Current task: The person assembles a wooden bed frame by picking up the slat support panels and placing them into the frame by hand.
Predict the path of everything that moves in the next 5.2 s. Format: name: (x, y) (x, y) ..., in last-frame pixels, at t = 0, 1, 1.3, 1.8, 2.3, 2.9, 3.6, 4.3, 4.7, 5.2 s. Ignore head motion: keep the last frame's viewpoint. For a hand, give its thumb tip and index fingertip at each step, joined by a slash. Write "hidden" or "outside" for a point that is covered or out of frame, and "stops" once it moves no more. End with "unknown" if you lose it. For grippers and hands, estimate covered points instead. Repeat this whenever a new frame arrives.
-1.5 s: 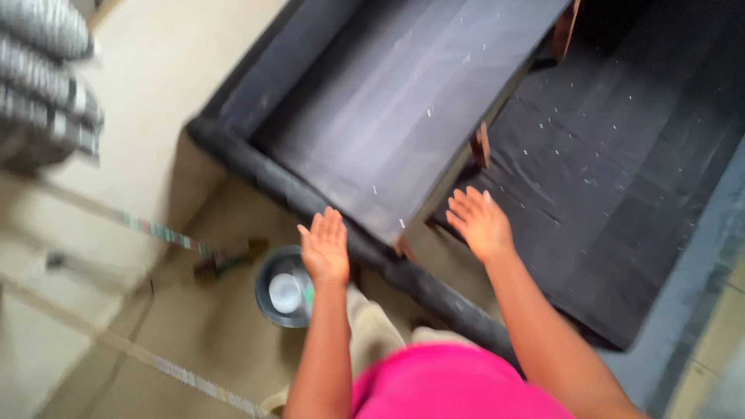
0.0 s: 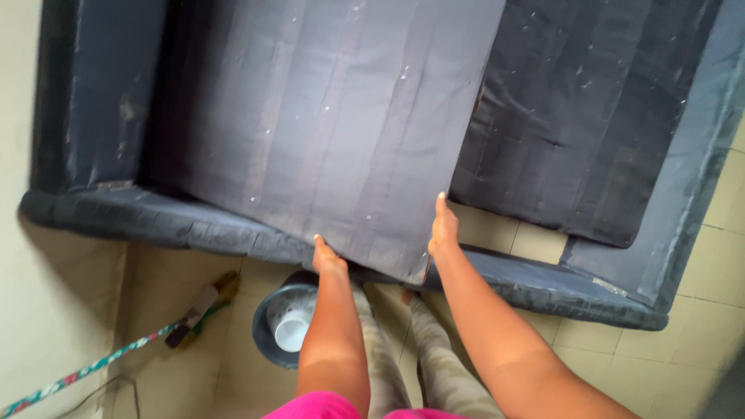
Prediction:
grey fabric-covered slat panel: (326, 116) (307, 54) (310, 49) (365, 80) (363, 93) (330, 55) (275, 24) (277, 109) (292, 131) (284, 124)
left hand: (316, 232)/(326, 235) (289, 195)/(311, 208) (299, 210)/(320, 215) (262, 201)/(290, 219) (247, 187)/(265, 192) (188, 194)/(212, 193) (140, 132)/(171, 135) (200, 148)/(217, 151) (220, 151)/(236, 154) (225, 150)/(241, 173)
right hand: (441, 195)/(438, 202) (416, 147)/(413, 173) (432, 161)/(426, 183) (489, 155)/(480, 176) (497, 159)/(493, 178) (478, 146)/(480, 155) (455, 121)/(463, 140) (423, 131)/(432, 147) (427, 134)/(438, 148) (417, 128)/(421, 140)

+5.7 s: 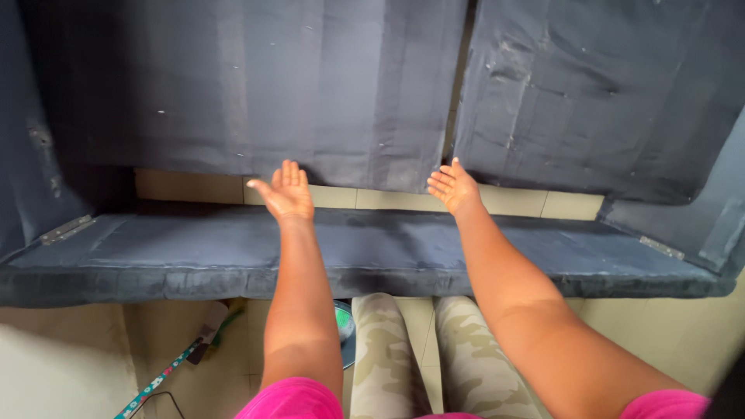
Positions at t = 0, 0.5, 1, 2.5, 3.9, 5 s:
grey fabric-covered slat panel: (250, 84) (250, 84) (262, 83) (388, 34) stops
left hand: (247, 186)/(280, 170) (376, 172)/(380, 184) (383, 174)/(376, 182) (381, 185)/(377, 197) outside outside
right hand: (456, 159)/(441, 169) (492, 176)/(480, 188) (496, 165)/(480, 180) (502, 192)/(499, 204) outside outside

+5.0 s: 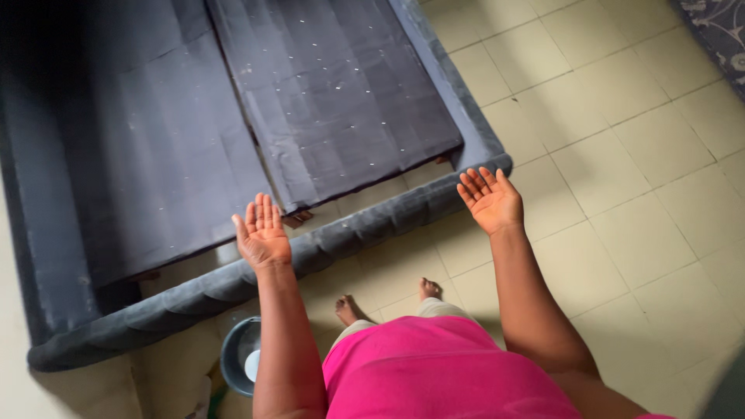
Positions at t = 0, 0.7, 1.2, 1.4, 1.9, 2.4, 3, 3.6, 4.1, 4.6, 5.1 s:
grey fabric-covered slat panel: (157, 134) (157, 134) (157, 134) (157, 134) (157, 134) (157, 134) (225, 233) (227, 241) (223, 246) (152, 140) (152, 140)
dark grey fabric-covered slat panel: (332, 81) (332, 81) (332, 81) (332, 81) (332, 81) (332, 81) (359, 184) (365, 185) (370, 180) (333, 75) (333, 75)
left hand: (231, 217)/(251, 201) (270, 222)/(283, 208) (223, 238)/(239, 224) (198, 240)/(216, 228) (224, 235)/(241, 241) (224, 243)/(240, 252) (223, 244)/(235, 248) (228, 251)/(238, 249) (228, 253)/(239, 257) (207, 241)/(228, 250) (150, 244)/(177, 239)
right hand: (501, 171)/(485, 172) (525, 137)/(509, 140) (448, 126)/(436, 131) (395, 132)/(385, 137) (318, 174)/(320, 187) (334, 190)/(350, 208) (340, 184)/(344, 192) (340, 189)/(343, 197) (347, 193)/(359, 215) (327, 191)/(339, 198) (311, 173)/(313, 180)

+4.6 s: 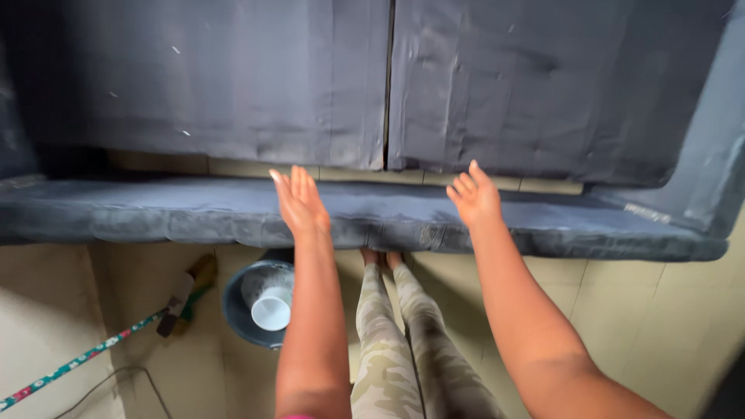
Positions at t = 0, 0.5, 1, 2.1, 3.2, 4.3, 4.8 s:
left hand: (272, 176)/(286, 179) (207, 241)/(245, 204) (138, 370)/(230, 248) outside outside outside (415, 405)/(444, 409)
right hand: (475, 165)/(470, 169) (540, 198)/(511, 187) outside/(736, 246) outside outside outside (632, 241)/(600, 240)

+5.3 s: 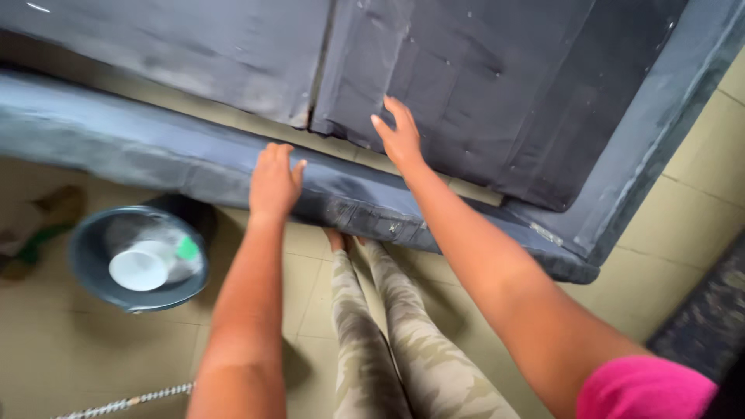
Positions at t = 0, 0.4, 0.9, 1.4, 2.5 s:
left hand: (304, 163)/(290, 149) (303, 160)/(291, 158) (298, 161)/(289, 166) (299, 161)/(289, 169) (305, 133)/(308, 136)
right hand: (375, 120)/(387, 99) (371, 84)/(390, 51) (370, 59)/(385, 47) (350, 81)/(363, 49) (388, 142)/(349, 133)

